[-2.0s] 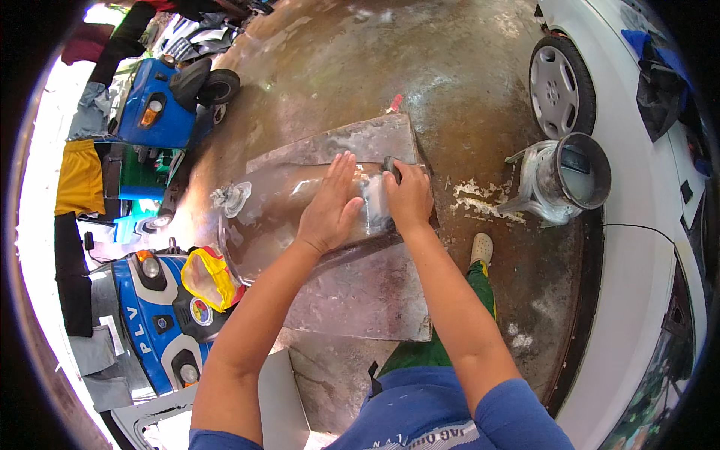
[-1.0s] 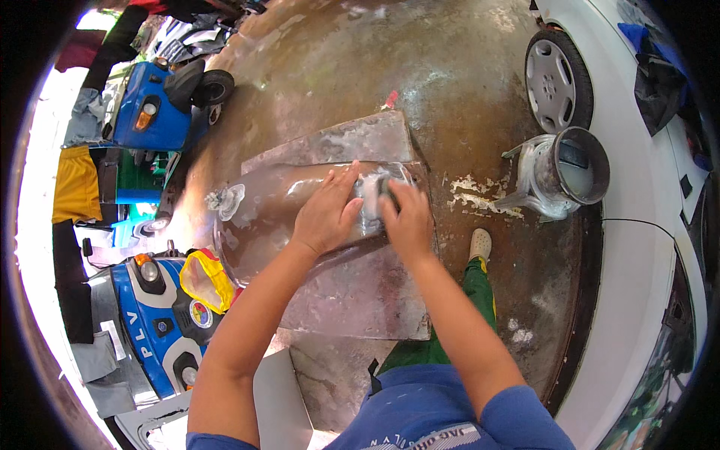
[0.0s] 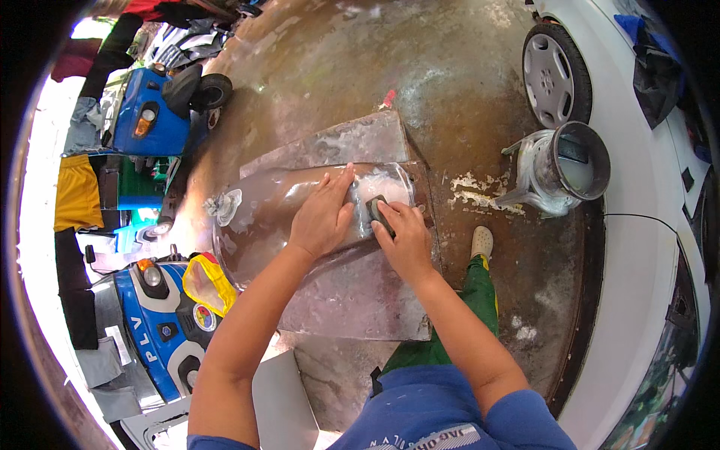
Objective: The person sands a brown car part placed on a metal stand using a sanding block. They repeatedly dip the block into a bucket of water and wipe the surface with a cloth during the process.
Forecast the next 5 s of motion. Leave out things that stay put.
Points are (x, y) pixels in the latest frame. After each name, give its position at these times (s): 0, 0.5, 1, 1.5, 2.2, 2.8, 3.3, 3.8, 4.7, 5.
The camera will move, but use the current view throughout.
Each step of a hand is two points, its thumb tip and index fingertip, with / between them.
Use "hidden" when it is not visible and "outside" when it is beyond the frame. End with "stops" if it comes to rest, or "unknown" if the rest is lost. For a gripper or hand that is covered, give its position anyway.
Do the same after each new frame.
dark sanding block wrapped in sandpaper: (379, 214) (379, 168) (370, 198) (379, 201) (489, 259) (536, 238) (579, 203) (553, 197) (483, 186) (429, 215)
left hand: (349, 206)/(350, 165) (353, 204)/(348, 162) (351, 206)/(347, 165) (352, 205)/(355, 169) (382, 209)/(353, 169) (400, 229)/(392, 193) (430, 278)/(427, 250) (572, 194)/(566, 194) (453, 206)/(453, 201) (386, 226)/(366, 187)
right hand: (376, 225)/(381, 207) (376, 175)/(381, 159) (372, 205)/(377, 187) (379, 204)/(384, 188) (487, 267)/(488, 250) (535, 244)/(534, 228) (580, 199)/(578, 188) (561, 183)/(566, 181) (470, 174)/(461, 176) (414, 201)/(417, 184)

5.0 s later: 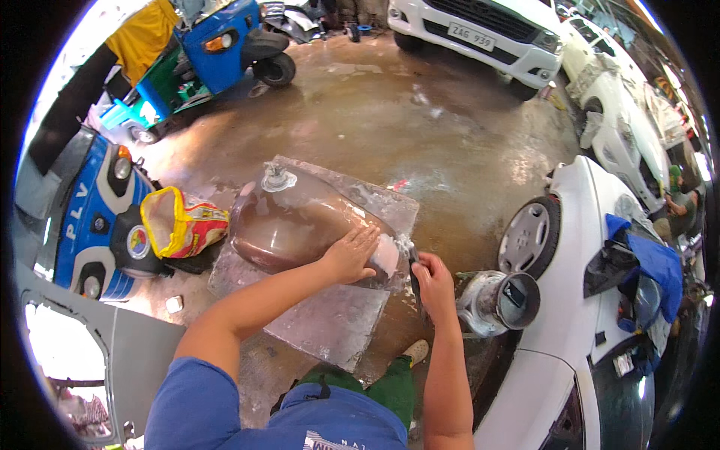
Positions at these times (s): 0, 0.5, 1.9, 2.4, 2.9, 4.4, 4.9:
dark sanding block wrapped in sandpaper: (416, 279) (458, 402) (438, 438) (458, 438) (459, 432) (423, 354) (419, 323)
left hand: (372, 272)/(376, 239) (386, 302)/(401, 267) (446, 436)/(443, 428) (449, 449)/(466, 434) (442, 423)/(452, 412) (416, 356)/(426, 348) (412, 326)/(417, 318)
right hand: (414, 266)/(418, 257) (476, 387)/(475, 381) (453, 431)/(449, 421) (462, 433)/(471, 418) (451, 447)/(476, 436) (411, 365)/(440, 347) (420, 343)/(436, 322)

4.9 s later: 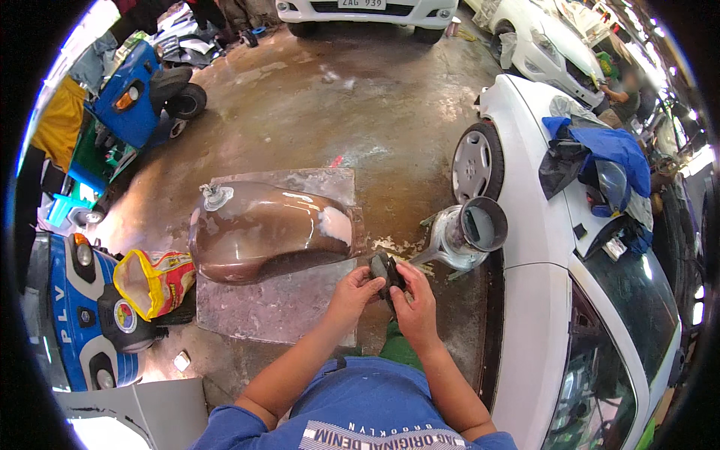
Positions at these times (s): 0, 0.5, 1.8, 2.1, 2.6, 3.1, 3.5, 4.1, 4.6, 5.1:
dark sanding block wrapped in sandpaper: (385, 274) (402, 248) (481, 229) (456, 230) (396, 235) (340, 240) (344, 229) (345, 230) (335, 239) (333, 239)
left hand: (380, 279)/(382, 271) (394, 258)/(396, 248) (362, 249)/(355, 214) (310, 242)/(314, 198) (319, 246)/(321, 205) (320, 256)/(327, 206) stops
right hand: (394, 292)/(399, 266) (413, 271)/(414, 245) (479, 232)/(482, 228) (475, 241)/(477, 239) (398, 240)/(398, 235) (338, 250)/(344, 241) (342, 238)/(348, 230) (342, 239)/(348, 232) (330, 253)/(338, 243) (330, 252)/(336, 242)

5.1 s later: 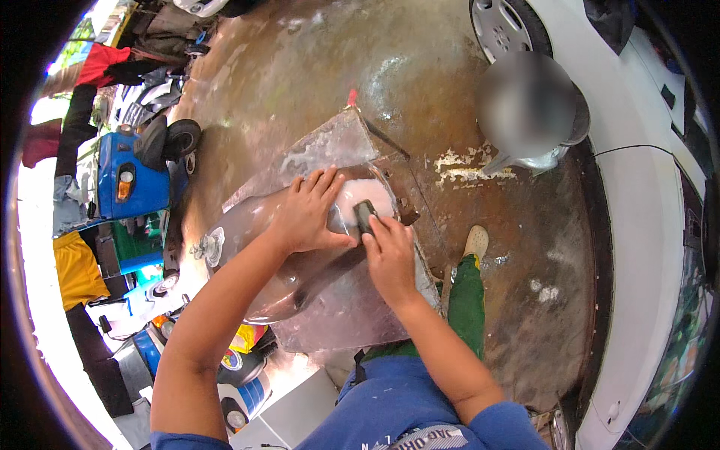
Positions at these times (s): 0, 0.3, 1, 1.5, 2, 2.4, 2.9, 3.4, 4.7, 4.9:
dark sanding block wrapped in sandpaper: (366, 217) (375, 215) (369, 184) (373, 205) (372, 215) (372, 216) (359, 178) (363, 198) (367, 195) (373, 211)
left hand: (353, 244)/(337, 175) (352, 247)/(337, 177) (351, 243)/(336, 174) (352, 243)/(337, 174) (353, 243)/(336, 174) (348, 242)/(335, 175) (352, 242)/(336, 163) (350, 244)/(330, 160) (348, 224)/(331, 157) (347, 226)/(330, 161)
right hand: (369, 237)/(372, 219) (377, 233)/(381, 216) (369, 207)/(373, 188) (378, 218)/(380, 203) (379, 233)/(383, 217) (377, 229)/(381, 212) (365, 195)/(368, 179) (369, 218)/(368, 199) (371, 212)/(372, 193) (371, 234)/(372, 214)

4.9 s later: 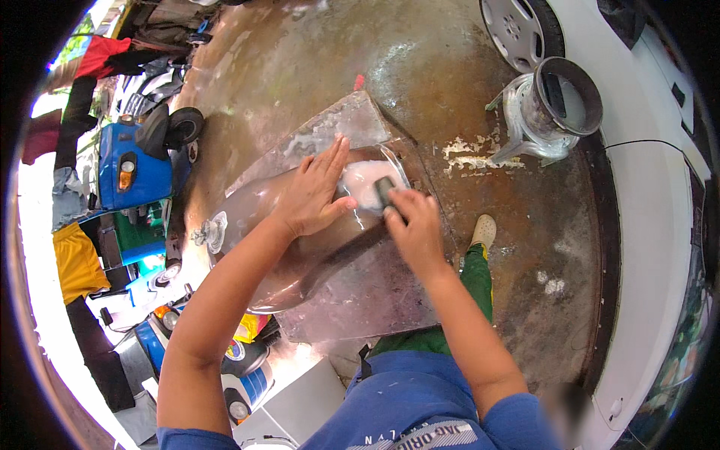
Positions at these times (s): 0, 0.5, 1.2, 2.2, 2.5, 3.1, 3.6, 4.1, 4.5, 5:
dark sanding block wrapped in sandpaper: (387, 193) (361, 191) (354, 185) (369, 170) (377, 226) (525, 234) (569, 183) (578, 172) (597, 184) (607, 217)
left hand: (360, 208)/(342, 140) (357, 207)/(339, 139) (356, 206)/(336, 136) (358, 206)/(340, 138) (356, 188)/(345, 142) (394, 194)/(377, 159) (413, 257)/(397, 217) (485, 277)/(470, 249) (575, 128)/(575, 114) (556, 144)/(550, 140)
right hand: (384, 218)/(385, 197) (367, 208)/(368, 187) (366, 201)/(367, 179) (373, 195)/(372, 174) (383, 248)/(383, 227) (527, 249)/(528, 228) (575, 199)/(572, 181) (583, 187)/(580, 168) (598, 196)/(597, 179) (608, 207)/(606, 198)

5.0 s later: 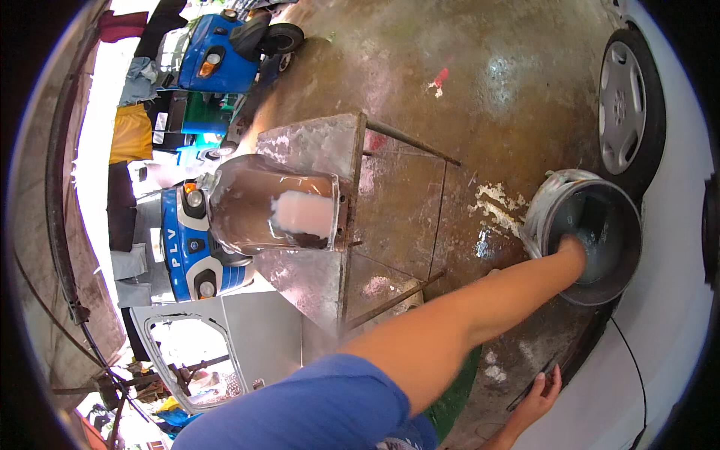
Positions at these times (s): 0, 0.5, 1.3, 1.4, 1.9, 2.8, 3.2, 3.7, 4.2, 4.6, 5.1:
dark sanding block wrapped in sandpaper: (533, 382) (487, 303) (407, 284) (373, 264) (344, 267) (343, 269) (350, 270) (452, 309) (576, 337) (579, 350) (544, 358)
left hand: (575, 269)/(574, 260) (330, 224)/(333, 195) (320, 244)/(304, 200) (318, 258)/(304, 214) (285, 239)/(299, 197) (300, 245)/(333, 208) (285, 257)/(298, 226) (386, 291)/(397, 279) (375, 228)/(388, 229) (376, 216)/(383, 215) (357, 297)/(363, 294)
right hand: (542, 377)/(555, 367) (485, 321)/(497, 293) (401, 295)/(409, 266) (369, 279)/(382, 244) (349, 277)/(359, 222) (347, 277)/(362, 223) (355, 279)/(370, 228) (451, 331)/(476, 289) (571, 344)/(588, 300) (572, 356)/(589, 311) (533, 358)/(549, 318)

